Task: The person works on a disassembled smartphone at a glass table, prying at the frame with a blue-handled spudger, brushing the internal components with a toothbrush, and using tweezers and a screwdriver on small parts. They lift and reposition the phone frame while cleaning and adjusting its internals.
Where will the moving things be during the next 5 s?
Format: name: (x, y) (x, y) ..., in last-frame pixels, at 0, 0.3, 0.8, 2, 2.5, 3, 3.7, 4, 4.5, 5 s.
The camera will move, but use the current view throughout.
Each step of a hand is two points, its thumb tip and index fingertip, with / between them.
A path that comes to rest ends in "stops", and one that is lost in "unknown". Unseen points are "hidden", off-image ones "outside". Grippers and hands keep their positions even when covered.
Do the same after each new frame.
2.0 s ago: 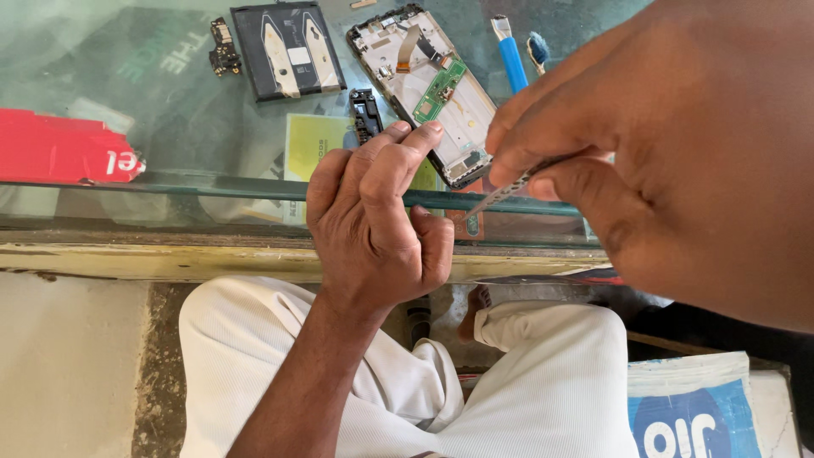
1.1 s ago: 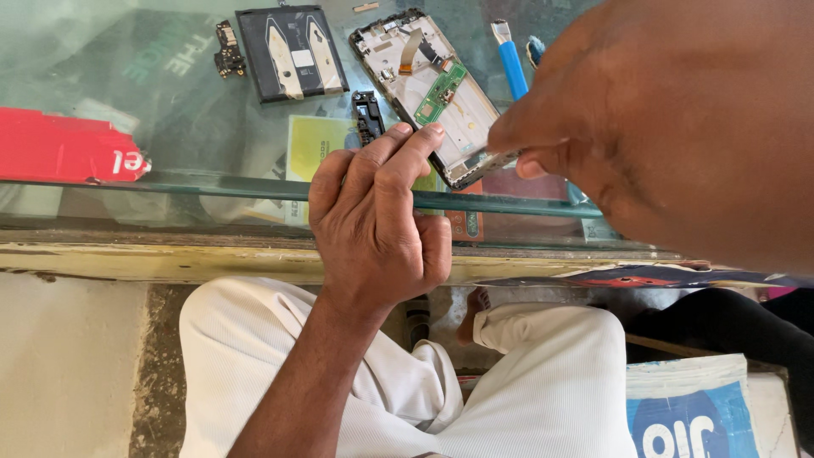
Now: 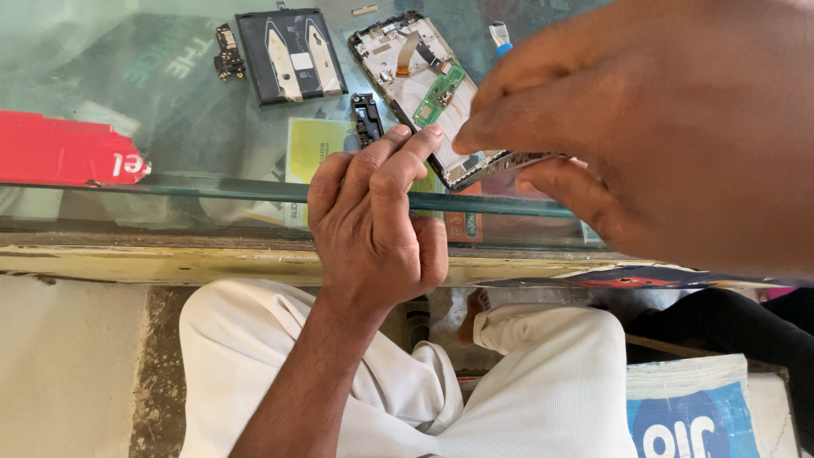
metal tweezers: (519, 160) (511, 161) hidden (511, 169) (504, 169) (525, 165) (504, 172) (501, 172) (495, 173) (488, 203)
right hand: (523, 184)/(472, 139) (622, 149)/(539, 135) (588, 167)/(509, 142) (523, 213)/(523, 149) (514, 212)/(507, 143) (517, 186)/(529, 143) (565, 192)/(593, 168) (569, 185)/(503, 140) (575, 204)/(517, 163) (548, 205)/(587, 181)

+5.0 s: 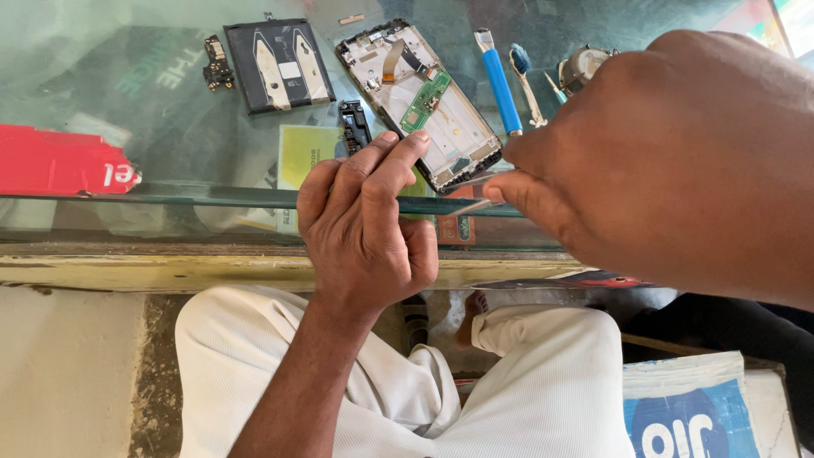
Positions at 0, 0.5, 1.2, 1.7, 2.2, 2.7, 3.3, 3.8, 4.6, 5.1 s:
metal tweezers: (476, 206) (532, 178) (707, 140) (688, 140) (685, 141) (685, 142) (685, 139) (681, 126) (661, 138) (661, 138)
left hand: (394, 208)/(411, 138) (403, 213)/(414, 144) (429, 202)/(433, 175) (410, 200)/(426, 168) (430, 191)/(439, 181) (414, 194)/(429, 176) (415, 193)/(432, 178) (408, 191)/(441, 173) (418, 201)/(453, 176) (427, 196)/(446, 180)
right hand: (534, 207)/(572, 183) (561, 202)/(543, 159) (705, 149)/(716, 141) (691, 147)/(705, 141) (689, 147)/(703, 141) (687, 146)/(705, 143) (685, 145)/(701, 141) (662, 154)/(685, 120) (476, 205)/(475, 180) (467, 200)/(468, 172)

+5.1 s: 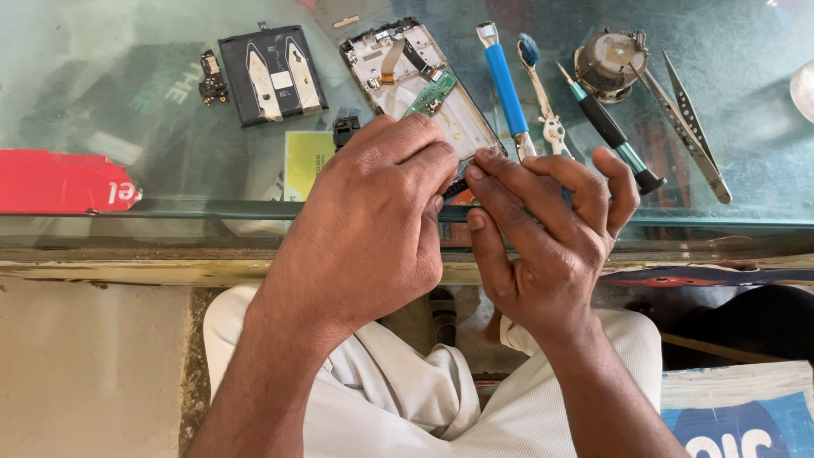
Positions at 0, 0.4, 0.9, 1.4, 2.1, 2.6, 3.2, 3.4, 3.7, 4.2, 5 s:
left hand: (425, 203)/(444, 185) (416, 202)/(449, 177) (434, 202)/(449, 183) (431, 206)/(454, 189) (433, 210)/(437, 189) (439, 199)/(443, 187) (440, 176)/(433, 171) (435, 159)/(429, 148) (426, 165)/(413, 159) (482, 295)/(479, 284) (480, 229)/(432, 150)
right hand: (472, 204)/(472, 175) (474, 205)/(474, 173) (475, 204)/(474, 173) (474, 206)/(476, 172) (475, 204)/(476, 174) (475, 205)/(477, 174) (474, 203)/(474, 171) (477, 204)/(478, 173) (510, 207)/(511, 181) (484, 295)/(501, 282) (664, 94)/(657, 75)

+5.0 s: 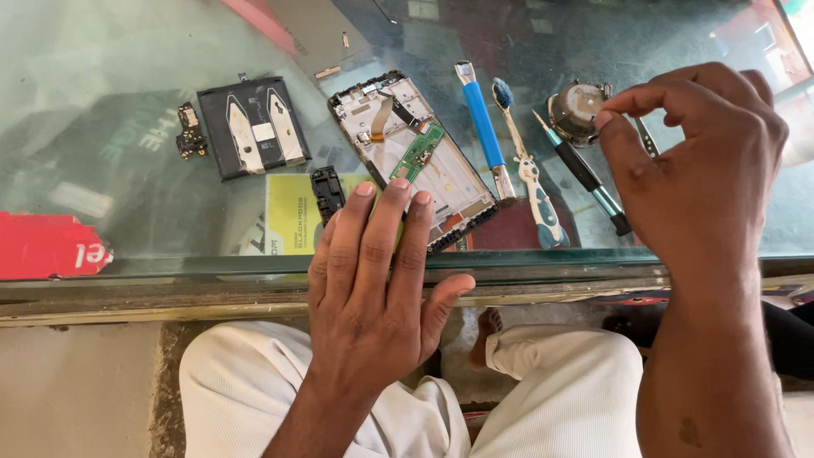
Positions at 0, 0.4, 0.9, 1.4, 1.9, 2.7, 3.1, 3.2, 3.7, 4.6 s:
blue-handled brush tool: (485, 132) (485, 132) (485, 132) (485, 132) (485, 132) (485, 129) (662, 245) (606, 304) (535, 344) (531, 344)
left hand: (466, 273)/(416, 196) (464, 276)/(414, 201) (444, 264)/(411, 212) (425, 263)/(412, 223) (390, 270)/(365, 228) (452, 270)/(434, 229) (450, 271)/(434, 244) (448, 272)/(432, 247) (452, 278)/(431, 248) (450, 278)/(417, 261)
right hand: (630, 138)/(623, 121) (662, 103)/(650, 99) (560, 230)/(559, 222) (471, 275)/(473, 260) (557, 260)/(570, 250) (483, 164)/(505, 145) (575, 209)/(572, 195) (544, 268)/(549, 248) (480, 292)/(500, 283) (475, 300)/(498, 294)

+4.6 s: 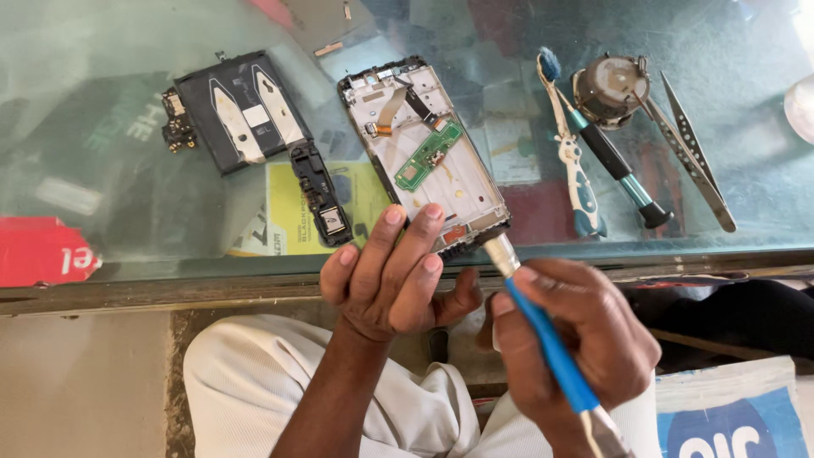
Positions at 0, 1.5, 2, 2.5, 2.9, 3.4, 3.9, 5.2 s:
blue-handled brush tool: (555, 346) (556, 347) (548, 352) (524, 366) (564, 348) (552, 348) (553, 349) (529, 358)
right hand: (492, 296)/(517, 290) (513, 279)/(522, 266) (509, 285)/(515, 275) (495, 281)/(506, 274) (510, 283)/(514, 273) (506, 280)/(513, 270) (499, 278)/(511, 264) (500, 275)/(520, 266)

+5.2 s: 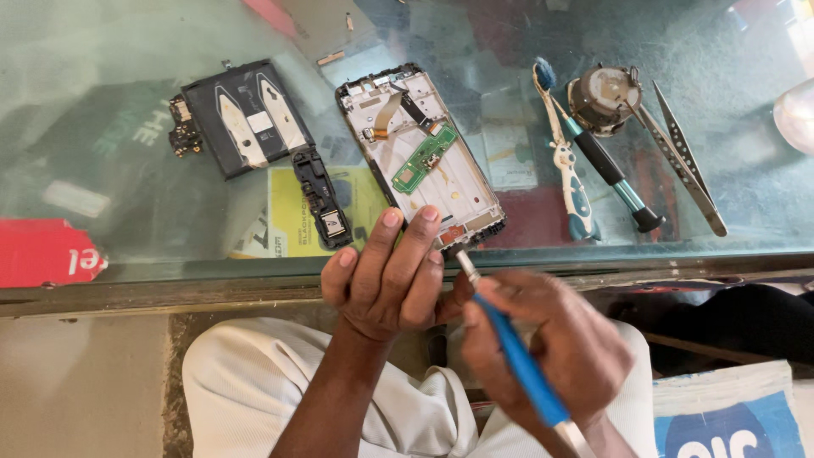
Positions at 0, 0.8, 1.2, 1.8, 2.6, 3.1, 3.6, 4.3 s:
blue-handled brush tool: (520, 359) (547, 326) (518, 335) (552, 314) (562, 345) (529, 352) (531, 344) (519, 350)
right hand: (493, 277)/(513, 269) (489, 276)/(504, 259) (478, 275)/(495, 254) (482, 261)/(496, 243) (503, 286)/(520, 272) (496, 287)/(511, 274) (496, 274)/(509, 263) (491, 286)/(508, 276)

